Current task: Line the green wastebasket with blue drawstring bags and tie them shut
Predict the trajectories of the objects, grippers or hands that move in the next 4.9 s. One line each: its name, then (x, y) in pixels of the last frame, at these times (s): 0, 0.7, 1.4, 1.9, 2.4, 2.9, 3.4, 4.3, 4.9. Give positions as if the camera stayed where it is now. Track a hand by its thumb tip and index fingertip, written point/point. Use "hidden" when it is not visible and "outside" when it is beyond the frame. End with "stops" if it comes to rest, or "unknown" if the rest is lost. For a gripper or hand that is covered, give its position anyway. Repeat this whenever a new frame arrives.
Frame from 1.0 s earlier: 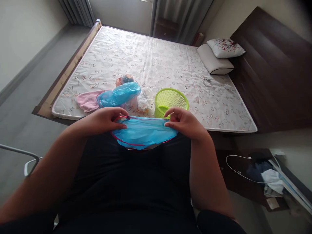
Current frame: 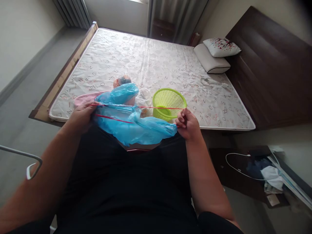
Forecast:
blue bag with red drawstring: (134, 125) (138, 128) (136, 127) (128, 129) (131, 131) (142, 132) (132, 126) (127, 131) (123, 136)
left hand: (101, 105)/(103, 105) (107, 107)/(113, 114) (93, 110)/(106, 112) (104, 137)/(123, 116) (128, 126)/(126, 121) (135, 128)/(134, 126) (109, 119)/(106, 116) unknown
right hand: (184, 106)/(183, 117) (168, 116)/(167, 109) (157, 120)/(156, 117) (137, 131)/(139, 128) (142, 126)/(140, 124) (163, 123)/(161, 119) (150, 139)/(152, 135) (139, 116)/(140, 117) (122, 111)/(118, 113)

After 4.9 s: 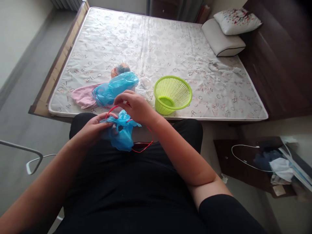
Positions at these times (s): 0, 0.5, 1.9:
blue bag with red drawstring: (121, 131) (125, 125) (116, 129)
left hand: (114, 124)/(115, 117) (115, 117)/(114, 116) (109, 111)/(103, 102)
right hand: (118, 103)/(113, 106) (134, 109)/(128, 112) (133, 107)/(132, 108)

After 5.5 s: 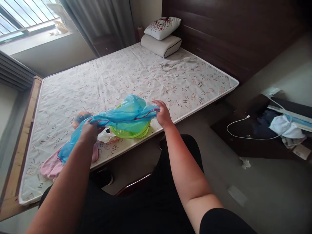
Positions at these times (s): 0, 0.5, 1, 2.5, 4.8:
blue bag with red drawstring: (128, 114) (126, 120) (133, 126) (129, 133) (127, 129)
green plastic wastebasket: (130, 127) (130, 127) (130, 127) (130, 136) (129, 130)
left hand: (101, 120)/(99, 116) (90, 130)/(89, 126) (114, 141)/(115, 140) (118, 121)/(116, 120) (135, 130)/(132, 129)
right hand: (158, 112)/(151, 103) (156, 113)/(158, 112) (149, 121)/(150, 123) (138, 119)/(141, 118) (140, 117)/(136, 114)

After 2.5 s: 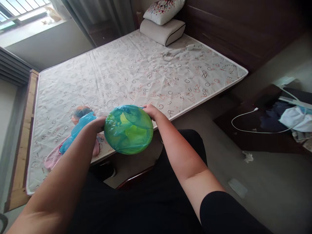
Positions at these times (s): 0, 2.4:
green plastic wastebasket: (129, 131) (136, 122)
left hand: (116, 115)/(114, 114) (134, 125)/(131, 124)
right hand: (138, 113)/(140, 112) (139, 111)/(135, 108)

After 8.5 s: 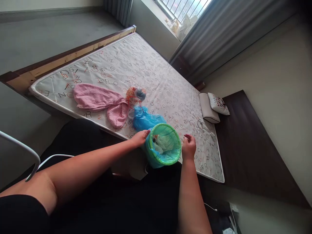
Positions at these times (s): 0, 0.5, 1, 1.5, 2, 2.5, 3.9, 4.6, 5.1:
blue bag with red drawstring: (163, 146) (162, 147) (163, 141) (163, 144) (165, 142) (159, 138) (165, 143) (172, 144) (180, 134)
left hand: (153, 132)/(152, 135) (148, 144)/(144, 143) (143, 134)/(140, 132) (148, 141)/(144, 140) (145, 132)/(144, 131) (147, 127)/(146, 128) (158, 127)/(154, 128) (172, 106)/(167, 109) (167, 74)/(174, 66)

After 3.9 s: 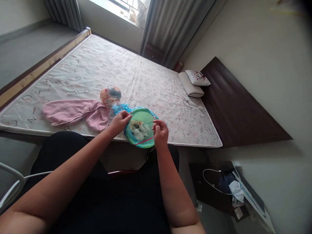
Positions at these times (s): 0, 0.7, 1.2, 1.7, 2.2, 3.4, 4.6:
blue bag with red drawstring: (141, 128) (143, 126) (143, 114) (146, 112) (147, 129) (133, 125) (132, 132)
left hand: (133, 117)/(128, 119) (132, 92)/(128, 96) (102, 62)/(108, 53) (113, 70)/(98, 40) (148, 99)/(148, 82) (154, 139)/(152, 141) (145, 127)/(141, 131)
right hand: (155, 123)/(153, 122) (181, 112)/(183, 109) (197, 98)/(197, 92) (214, 92)/(213, 88) (176, 100)/(174, 93) (153, 113)/(153, 115) (144, 129)/(144, 128)

